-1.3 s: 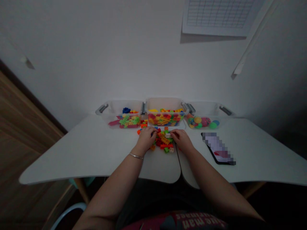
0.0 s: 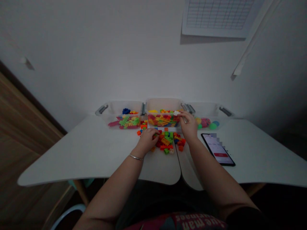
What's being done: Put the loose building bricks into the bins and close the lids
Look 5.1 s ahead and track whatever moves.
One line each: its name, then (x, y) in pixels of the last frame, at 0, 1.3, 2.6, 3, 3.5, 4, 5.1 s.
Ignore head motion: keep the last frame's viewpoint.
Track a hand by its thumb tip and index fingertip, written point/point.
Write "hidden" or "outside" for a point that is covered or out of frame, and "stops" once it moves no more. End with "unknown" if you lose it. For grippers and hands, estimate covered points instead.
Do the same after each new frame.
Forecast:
left hand: (158, 136)/(159, 134) (158, 138)/(160, 136) (156, 116)/(157, 111) (156, 110)/(156, 108) (157, 112)/(158, 110) (163, 125)/(166, 119) (161, 128)/(160, 127)
right hand: (182, 117)/(178, 116) (169, 137)/(167, 129) (166, 142)/(163, 137) (166, 142)/(164, 137) (167, 142)/(164, 137) (168, 142)/(166, 136) (172, 137)/(170, 135)

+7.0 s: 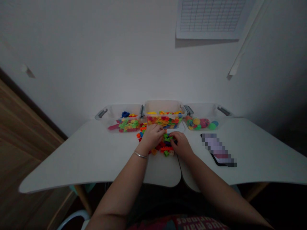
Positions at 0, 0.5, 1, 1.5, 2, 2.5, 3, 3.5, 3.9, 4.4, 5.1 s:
small red brick: hidden hidden (158, 133) (154, 120) hidden hidden hidden hidden hidden hidden hidden
dark blue brick: hidden hidden hidden (151, 138) (151, 138) (151, 138) (151, 137) (152, 135) (155, 134) (164, 139) (177, 122)
left hand: (162, 134)/(166, 132) (160, 137)/(163, 135) (158, 135)/(161, 133) (152, 123)/(154, 122) (158, 115)/(159, 113) (158, 122)/(158, 112) (156, 136)/(155, 134) (154, 136)/(153, 134) (155, 132)/(155, 130) (165, 142)/(165, 139) (160, 137)/(160, 137)
right hand: (172, 140)/(168, 137) (172, 140)/(169, 138) (172, 141)/(169, 138) (172, 141)/(169, 138) (173, 140)/(170, 138) (172, 140)/(169, 138) (172, 140)/(169, 139) (171, 141)/(168, 139) (171, 139)/(169, 137) (169, 142)/(166, 139) (180, 125)/(179, 123)

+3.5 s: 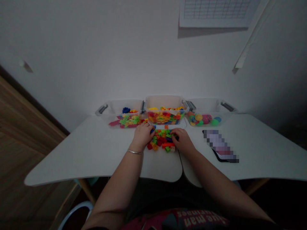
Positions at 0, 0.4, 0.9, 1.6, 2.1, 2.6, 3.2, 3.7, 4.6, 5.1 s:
dark blue brick: (152, 131) (156, 129) (165, 135) (178, 117) (172, 107) stops
flat orange brick: hidden hidden hidden hidden hidden hidden hidden hidden (169, 125) (177, 107)
left hand: (155, 132)/(154, 130) (156, 127)/(156, 125) (166, 137)/(166, 135) (160, 132)/(160, 132) (158, 133)/(161, 132) (158, 131)/(161, 125) (162, 135)/(167, 130) (161, 134)/(164, 131) (150, 132)/(146, 129) (145, 132)/(143, 128)
right hand: (172, 136)/(169, 134) (173, 135)/(170, 132) (170, 137)/(167, 135) (182, 120)/(181, 118) (174, 111)/(172, 110) (173, 116)/(172, 109) (165, 134)/(165, 127) (166, 134)/(164, 131) (173, 126)/(170, 124) (178, 107)/(174, 106)

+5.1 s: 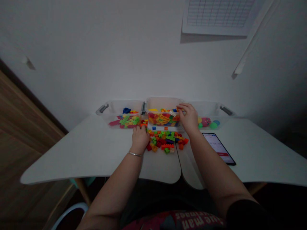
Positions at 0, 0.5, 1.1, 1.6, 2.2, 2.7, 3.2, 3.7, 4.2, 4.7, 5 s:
light blue brick: hidden hidden (152, 126) (164, 130) (164, 132) (164, 132) (159, 130) (156, 128) (157, 129) (160, 130) (162, 130)
red-orange brick: hidden hidden hidden hidden hidden (166, 131) (170, 127) (176, 111) hidden hidden hidden
left hand: (146, 132)/(144, 129) (145, 132)/(144, 128) (153, 129)/(151, 120) (162, 131)/(162, 127) (164, 138)/(160, 136) (164, 138)/(164, 128) (161, 134)/(161, 127) (158, 132)/(156, 125) (159, 133)/(157, 126) (161, 135)/(162, 126) (161, 135)/(163, 126)
right hand: (180, 109)/(176, 108) (173, 114)/(172, 111) (168, 132)/(165, 126) (165, 136)/(163, 129) (166, 136)/(164, 131) (168, 135)/(165, 130) (172, 128)/(170, 123) (178, 112)/(175, 111) (174, 114)/(173, 113) (171, 126)/(171, 120) (164, 136)/(164, 130)

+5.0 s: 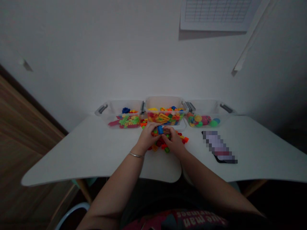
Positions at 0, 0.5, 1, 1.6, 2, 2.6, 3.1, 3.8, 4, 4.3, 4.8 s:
light blue brick: (160, 129) (163, 131) (178, 119) (175, 109) stops
bright orange brick: hidden hidden hidden hidden hidden hidden hidden hidden (143, 129) (153, 126) (164, 134)
left hand: (159, 134)/(162, 125) (160, 135)/(164, 127) (148, 128)/(148, 121) (149, 130)/(148, 124) (151, 131)/(148, 124) (147, 130)/(146, 127) (144, 131)/(142, 128) (145, 131)/(145, 130) (145, 129)/(145, 130) (152, 128)/(154, 128) (159, 135)/(163, 137)
right hand: (163, 135)/(163, 129) (163, 134)/(164, 130) (177, 123)/(177, 118) (178, 109)/(176, 105) (172, 113)/(173, 109) (173, 117)/(175, 107) (167, 136)/(164, 131) (167, 138)/(163, 135) (167, 138)/(163, 135) (168, 138)/(164, 133) (167, 137)/(164, 132)

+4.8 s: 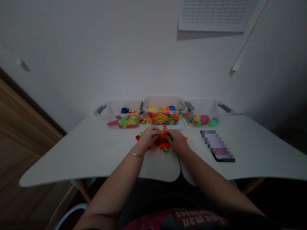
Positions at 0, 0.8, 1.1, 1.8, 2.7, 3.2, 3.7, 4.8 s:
bright orange brick: (163, 134) (170, 122) (175, 106) hidden hidden hidden hidden hidden
small yellow-green brick: (143, 121) hidden hidden hidden hidden hidden hidden (155, 127)
left hand: (158, 135)/(162, 137) (146, 126)/(148, 123) (145, 128)/(143, 123) (147, 130)/(146, 124) unknown
right hand: (166, 136)/(163, 132) (174, 124)/(172, 124) (179, 108)/(175, 107) (173, 116)/(171, 111) (178, 130)/(174, 130) (177, 131)/(172, 131) (176, 133)/(171, 133) (173, 135)/(169, 134)

